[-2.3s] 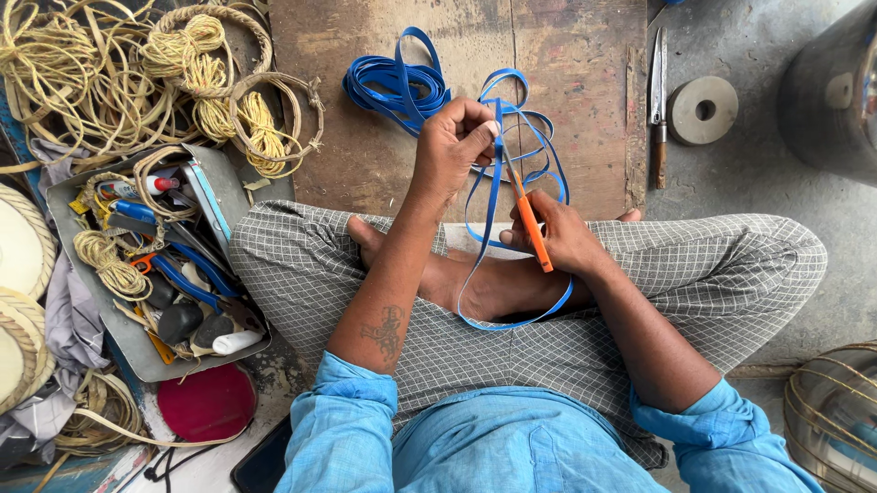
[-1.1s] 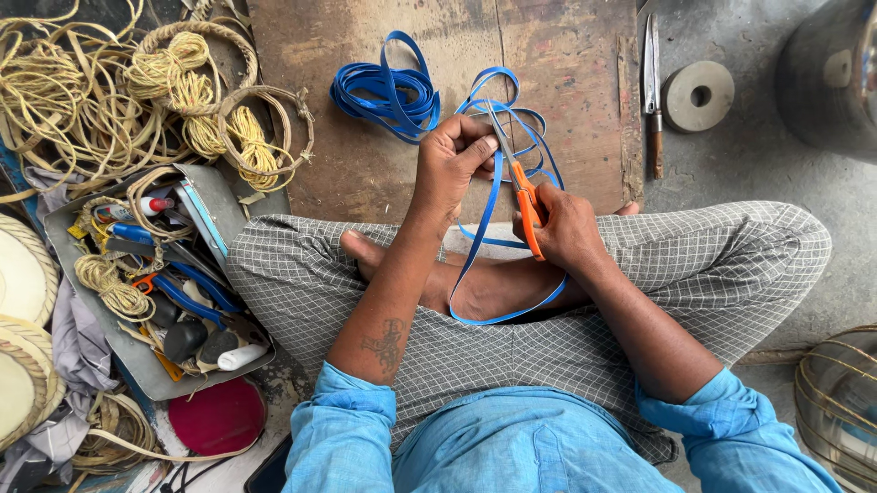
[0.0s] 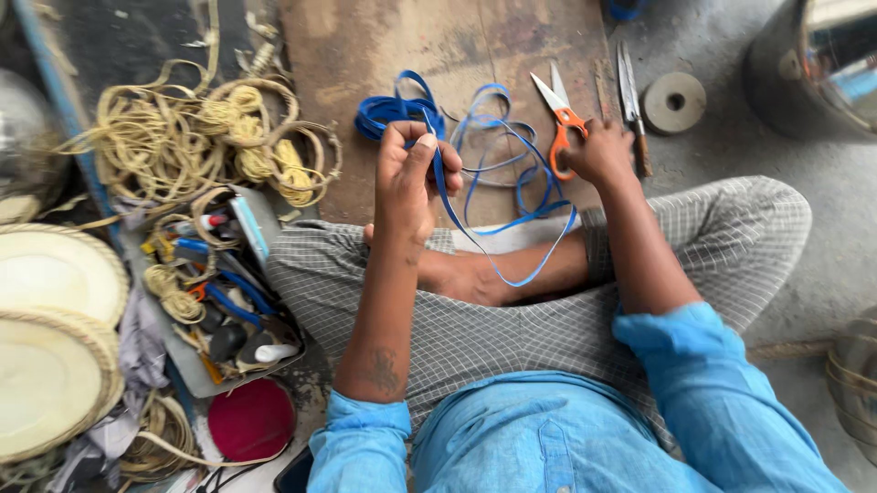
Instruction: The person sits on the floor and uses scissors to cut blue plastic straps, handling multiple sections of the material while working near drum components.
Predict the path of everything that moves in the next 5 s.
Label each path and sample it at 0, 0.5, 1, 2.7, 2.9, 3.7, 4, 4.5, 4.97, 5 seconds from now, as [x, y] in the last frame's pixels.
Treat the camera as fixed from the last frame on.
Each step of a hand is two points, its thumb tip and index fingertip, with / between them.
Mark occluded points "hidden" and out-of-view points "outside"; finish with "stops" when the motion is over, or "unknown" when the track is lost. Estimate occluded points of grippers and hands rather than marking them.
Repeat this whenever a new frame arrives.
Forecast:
loose length of blue strap: [504, 192] [414, 228] [463, 224] [799, 97] [787, 78] [740, 175] stops
loose length of blue strap: hidden hidden hidden [524, 164] [492, 137] [500, 172] [507, 144] [548, 173] [518, 187] [517, 186]
left hand: [429, 133]/[427, 131] [160, 42]/[162, 54] [195, 121]/[190, 121] outside [794, 22]/[759, 21] [479, 151]/[465, 148] [516, 214]/[505, 218] [451, 307]/[441, 315] [300, 365]/[295, 370] [291, 368]/[286, 373]
right hand: [551, 150]/[583, 120] [513, 268]/[510, 272] [683, 181]/[679, 178] [522, 216]/[525, 214] [531, 203]/[529, 194] [537, 189]/[535, 196] [528, 146]/[514, 154] [644, 26]/[627, 34] outside/[729, 5] outside/[731, 5]

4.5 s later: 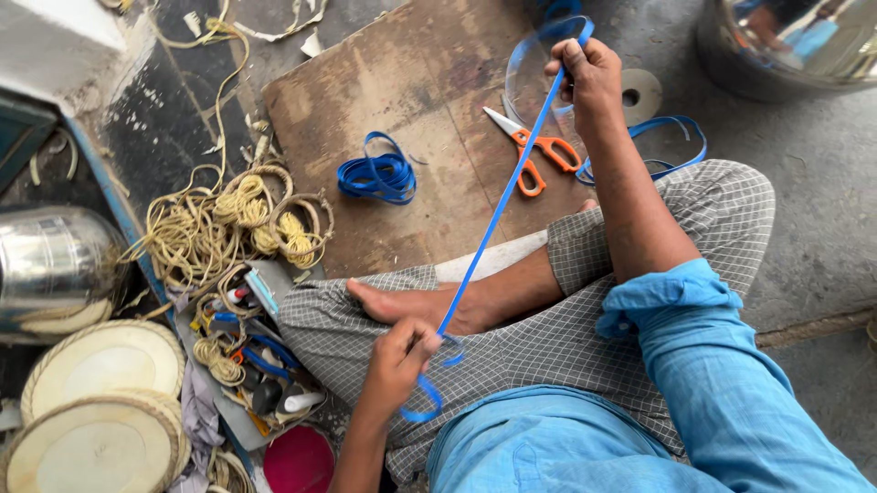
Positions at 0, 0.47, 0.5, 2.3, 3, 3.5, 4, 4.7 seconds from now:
loose length of blue strap: [507, 194] [487, 213] [487, 212] [328, 245] [329, 227] [353, 210] [431, 167] [425, 176]
left hand: [436, 336]/[432, 345] [333, 411]/[330, 417] [327, 415]/[324, 421] [243, 436]/[250, 436] [241, 200]/[232, 199] [216, 195]/[213, 195] [447, 202]/[453, 203] [455, 200]/[453, 202]
right hand: [569, 42]/[558, 53] outside outside [566, 35]/[580, 8] [453, 257]/[452, 275] [497, 190]/[487, 196] [466, 202]/[449, 189] [465, 203]/[452, 181]

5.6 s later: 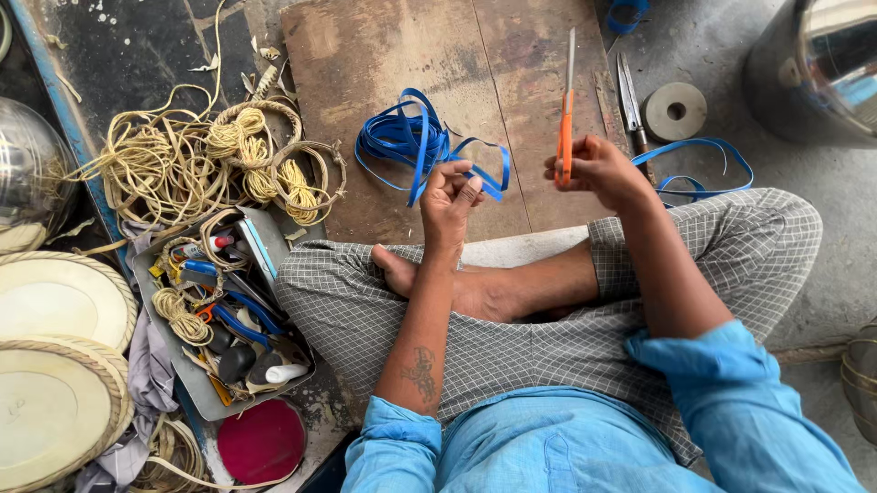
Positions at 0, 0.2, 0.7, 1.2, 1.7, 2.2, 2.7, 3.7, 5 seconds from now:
orange-handled scissors: [566, 123] [536, 150] [506, 165] [511, 179] [476, 208] [480, 211] [486, 205] [523, 178] [537, 175]
loose length of blue strap: [459, 164] [445, 168] [457, 178] [459, 169] [426, 170] [435, 176] [438, 175] [165, 323] [286, 227]
left hand: [478, 182]/[467, 172] [482, 183]/[473, 167] [509, 224]/[499, 221] [464, 184]/[461, 182] [435, 183]/[431, 179] [440, 180]/[437, 179] [455, 185]/[453, 183] [157, 386]/[142, 383] [359, 272]/[354, 271]
right hand: [560, 163]/[559, 155] [513, 198]/[525, 175] [505, 212]/[514, 191] [510, 225]/[522, 198] [483, 259]/[505, 211] [491, 242]/[512, 224] [493, 240]/[514, 220] [516, 192]/[520, 157] [598, 170]/[607, 151]

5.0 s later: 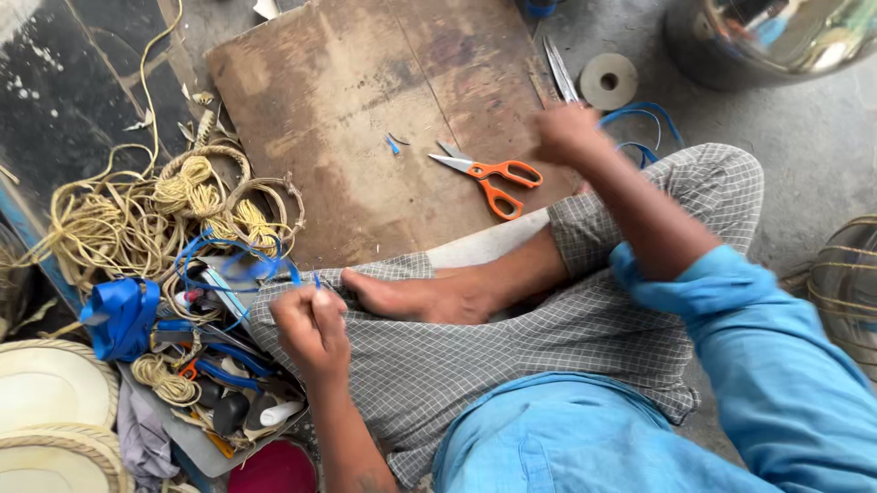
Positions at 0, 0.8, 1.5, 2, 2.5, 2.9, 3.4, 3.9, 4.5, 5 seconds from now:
orange-handled scissors: [485, 174] [477, 181] [493, 150] [471, 158] [601, 204] [652, 247] [652, 247] [652, 247] [543, 177] [718, 46]
loose length of blue strap: [240, 263] [374, 132] [188, 392] [162, 443] [334, 223] [456, 190] [599, 292] [610, 163] [586, 142] [608, 164]
left hand: [320, 294]/[316, 294] [237, 263]/[214, 274] [300, 379]/[289, 378] [298, 431]/[291, 436] [399, 237]/[397, 230] [608, 219]/[610, 213] [365, 292]/[376, 303] [501, 203]/[503, 204] [574, 231]/[573, 216] [591, 222]/[584, 219]
right hand: [539, 158]/[544, 139] [493, 199]/[488, 185] [502, 183]/[514, 156] [482, 196]/[491, 160] [483, 242]/[476, 266] [623, 262]/[618, 249] [715, 297]/[712, 291] [728, 148]/[729, 119] [518, 173]/[518, 165] [702, 52]/[719, 48]

